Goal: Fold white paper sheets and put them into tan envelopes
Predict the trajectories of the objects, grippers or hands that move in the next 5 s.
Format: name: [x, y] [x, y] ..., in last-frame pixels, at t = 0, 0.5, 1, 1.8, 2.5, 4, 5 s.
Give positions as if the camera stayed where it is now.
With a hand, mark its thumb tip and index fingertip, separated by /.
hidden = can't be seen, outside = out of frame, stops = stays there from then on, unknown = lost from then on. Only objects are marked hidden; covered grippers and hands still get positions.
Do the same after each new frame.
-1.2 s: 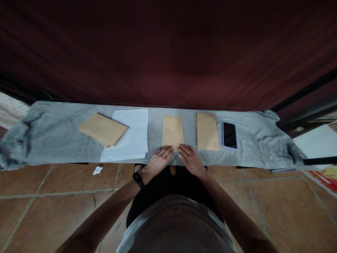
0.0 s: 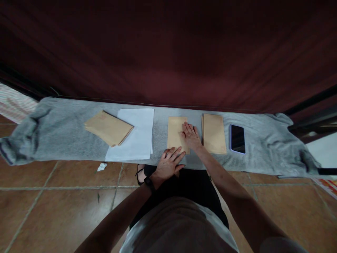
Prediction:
right hand: [182, 134]/[183, 125] [186, 164]/[184, 153] [186, 164]/[185, 154] [186, 165]/[185, 154] [181, 164]/[182, 152] [182, 131]/[184, 123] [183, 125]/[186, 118]

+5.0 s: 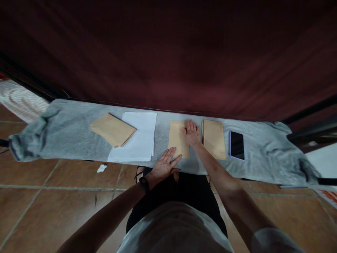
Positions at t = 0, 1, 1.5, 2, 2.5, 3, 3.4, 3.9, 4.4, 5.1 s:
left hand: [179, 170]/[181, 156] [187, 154]/[186, 143] [189, 140]/[188, 130] [190, 136]/[189, 127] [185, 151]/[189, 143] [180, 169]/[182, 156] [176, 171]/[175, 156] [178, 170]/[178, 156] [177, 171]/[179, 157] [174, 154]/[170, 146]
right hand: [184, 130]/[188, 123] [182, 168]/[183, 159] [182, 168]/[182, 157] [182, 168]/[182, 157] [182, 168]/[182, 158] [182, 168]/[182, 157] [185, 166]/[185, 157] [188, 154]/[187, 153] [186, 153]/[186, 154] [188, 154]/[188, 155]

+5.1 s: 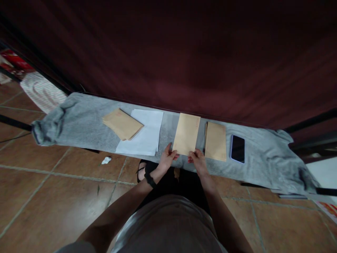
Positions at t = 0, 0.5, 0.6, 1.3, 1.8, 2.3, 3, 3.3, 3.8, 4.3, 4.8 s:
left hand: [176, 151]/[174, 144] [175, 152]/[173, 144] [174, 152]/[173, 144] [173, 151]/[172, 144] [191, 153]/[192, 145] [194, 138]/[194, 130] [192, 142]/[193, 134] [187, 148]/[190, 141] [183, 163]/[186, 151] [177, 168]/[181, 155] [179, 171]/[183, 157]
right hand: [189, 152]/[190, 153] [190, 153]/[191, 148] [191, 153]/[192, 148] [185, 163]/[185, 152] [184, 163]/[184, 155] [183, 163]/[184, 152] [183, 162]/[184, 153] [183, 163]/[184, 154] [184, 164]/[185, 154] [188, 164]/[189, 155] [190, 157]/[191, 151]

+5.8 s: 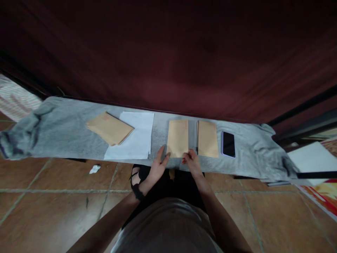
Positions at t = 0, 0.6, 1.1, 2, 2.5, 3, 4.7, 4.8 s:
tan envelope: [178, 138] [177, 140] [179, 145] [181, 143] [210, 135] [210, 137] stops
left hand: [168, 156]/[165, 148] [174, 159]/[171, 154] [170, 148]/[170, 146] [178, 139]/[177, 131] [170, 148]/[170, 140] [172, 150]/[172, 143] [197, 151]/[198, 143] [201, 153]/[201, 144]
right hand: [184, 153]/[185, 154] [184, 157]/[185, 158] [184, 159]/[186, 162] [186, 158]/[186, 162] [210, 149]/[211, 153] [211, 150]/[210, 153] [214, 140]/[216, 138] [212, 138]/[213, 138]

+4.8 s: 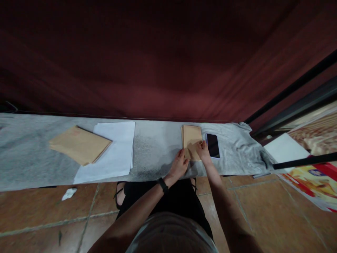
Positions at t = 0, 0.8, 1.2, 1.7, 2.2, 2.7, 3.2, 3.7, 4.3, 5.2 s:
white paper sheet: [113, 148] [113, 148] [113, 148] [113, 148] [111, 150] [147, 149] [157, 146] stops
left hand: [187, 159]/[186, 149] [178, 164]/[178, 153] [125, 157]/[120, 147] [129, 172]/[127, 162] [123, 164]/[126, 161] [161, 169]/[164, 168] [156, 169]/[157, 162] [153, 173]/[152, 164] [153, 173]/[156, 164] [155, 168]/[155, 157]
right hand: [197, 143]/[197, 142] [192, 150]/[195, 140] [163, 170]/[162, 160] [162, 170]/[162, 160] [162, 170]/[162, 160] [171, 160]/[167, 156] unknown

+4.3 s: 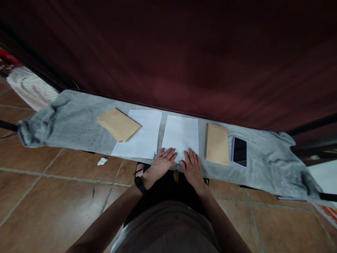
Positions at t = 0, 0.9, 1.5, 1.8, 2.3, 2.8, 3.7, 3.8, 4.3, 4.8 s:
left hand: [174, 163]/[178, 155] [177, 159]/[178, 148] [174, 158]/[178, 148] [175, 158]/[178, 147] [177, 157]/[180, 147] [176, 157]/[180, 146] [180, 150]/[182, 140] [179, 150]/[182, 140] [180, 152]/[179, 142] [177, 155]/[180, 145]
right hand: [182, 162]/[185, 152] [184, 159]/[185, 150] [179, 162]/[179, 152] [182, 164]/[182, 153] [185, 163]/[186, 154] [186, 160]/[188, 150] [184, 149]/[184, 141] [183, 149]/[185, 140] [184, 150]/[186, 141] [181, 154]/[182, 144]

